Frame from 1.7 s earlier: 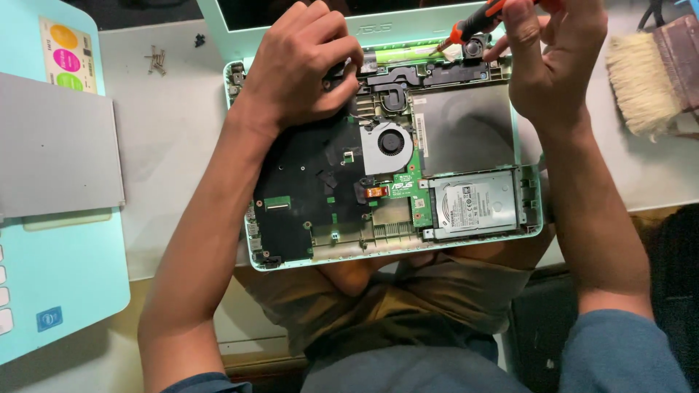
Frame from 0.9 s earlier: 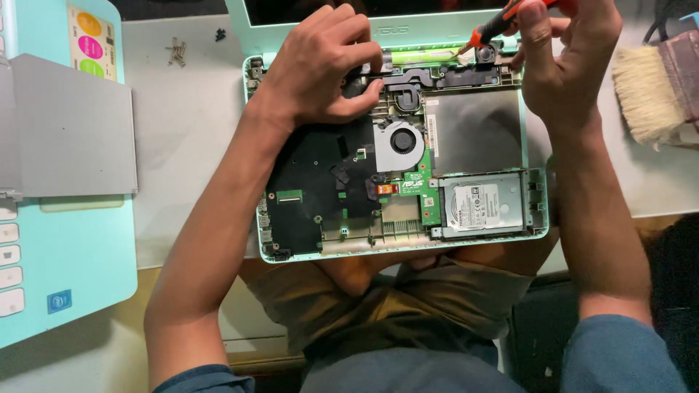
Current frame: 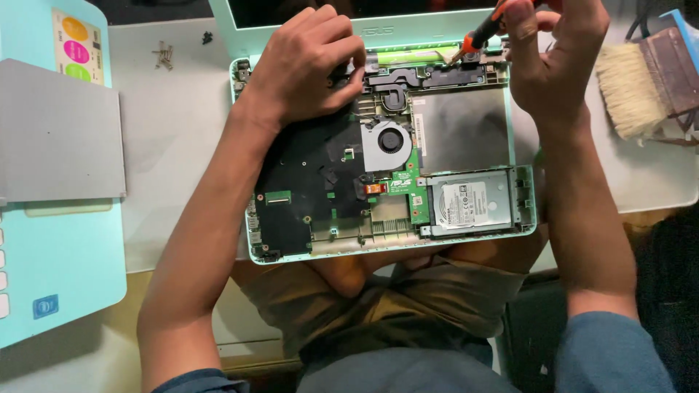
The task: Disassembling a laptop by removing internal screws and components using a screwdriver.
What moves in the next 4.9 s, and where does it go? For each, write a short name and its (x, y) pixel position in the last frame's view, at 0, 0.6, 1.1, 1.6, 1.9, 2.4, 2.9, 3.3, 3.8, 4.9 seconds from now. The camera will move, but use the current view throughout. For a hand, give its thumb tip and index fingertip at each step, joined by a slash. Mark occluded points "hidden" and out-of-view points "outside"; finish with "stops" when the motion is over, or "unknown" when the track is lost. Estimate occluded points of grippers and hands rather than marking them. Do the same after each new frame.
orange and black screwdriver: (487, 28) (491, 38) (497, 32) (504, 14) (484, 21) (470, 44) (533, 42) (419, 138) (407, 145) hidden
silver and black cooling fan: (386, 144) (386, 144) (386, 144) (386, 144) (386, 144) (386, 144) (386, 144) (386, 144) (386, 144) (557, 15)
left hand: (360, 61)/(351, 62) (374, 58)/(354, 58) (323, 38)/(312, 45) (342, 47)/(328, 50) (354, 48)/(329, 56) (356, 76)/(338, 76) (358, 99)/(358, 106) (359, 98)/(351, 102) (359, 99)/(357, 104) (361, 79)/(345, 86)
right hand: (520, 0)/outside (511, 2)/(524, 12) (517, 8)/outside (529, 22)/(531, 8) (480, 30)/(499, 9) (474, 25)/(479, 30) (525, 19)/(552, 4) (397, 171)/(385, 122) (385, 173)/(377, 117) outside

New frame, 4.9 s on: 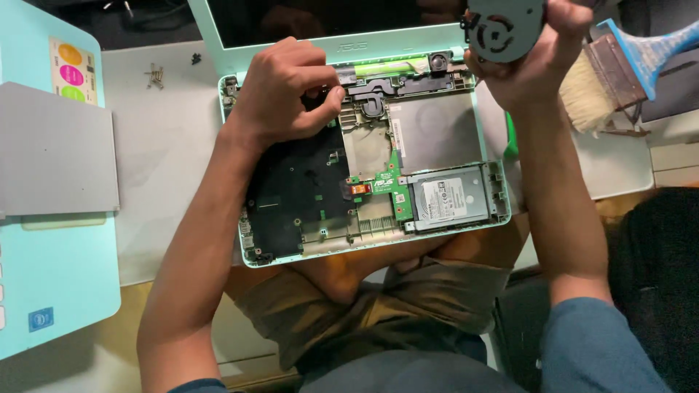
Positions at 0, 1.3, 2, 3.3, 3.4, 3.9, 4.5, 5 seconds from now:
orange and black screwdriver: hidden (435, 107) (453, 92) (522, 12) (528, 10) (526, 2) outside (469, 12)
silver and black cooling fan: (503, 26) (148, 126) (148, 145) stops
left hand: (339, 89)/(325, 97) (152, 94)/(161, 94) (159, 114)/(175, 113) (312, 56)/(304, 58) (317, 56)/(290, 68) (259, 32)/(263, 32) (240, 31)/(225, 54) (298, 69)/(287, 71)
right hand: (553, 9)/(487, 2) (401, 112)/(404, 57) (414, 99)/(420, 73) (509, 13)/outside (511, 3)/outside (504, 17)/outside (505, 6)/outside (462, 22)/(463, 7)

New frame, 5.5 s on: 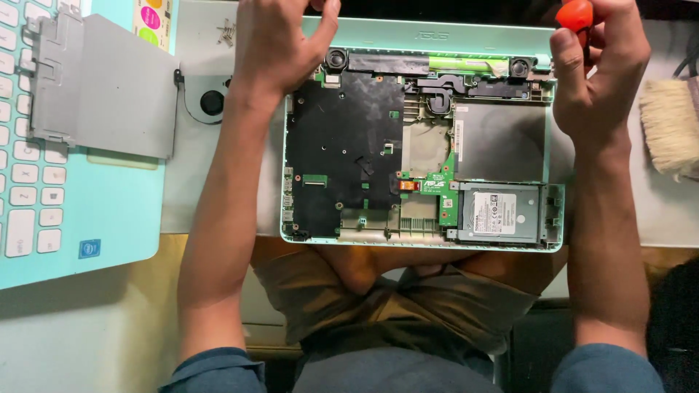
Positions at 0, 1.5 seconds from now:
orange and black screwdriver: (579, 24) (581, 42)
left hand: outside/(319, 8) (392, 57)/(364, 60)
right hand: (564, 27)/(572, 21) (523, 72)/(578, 34)

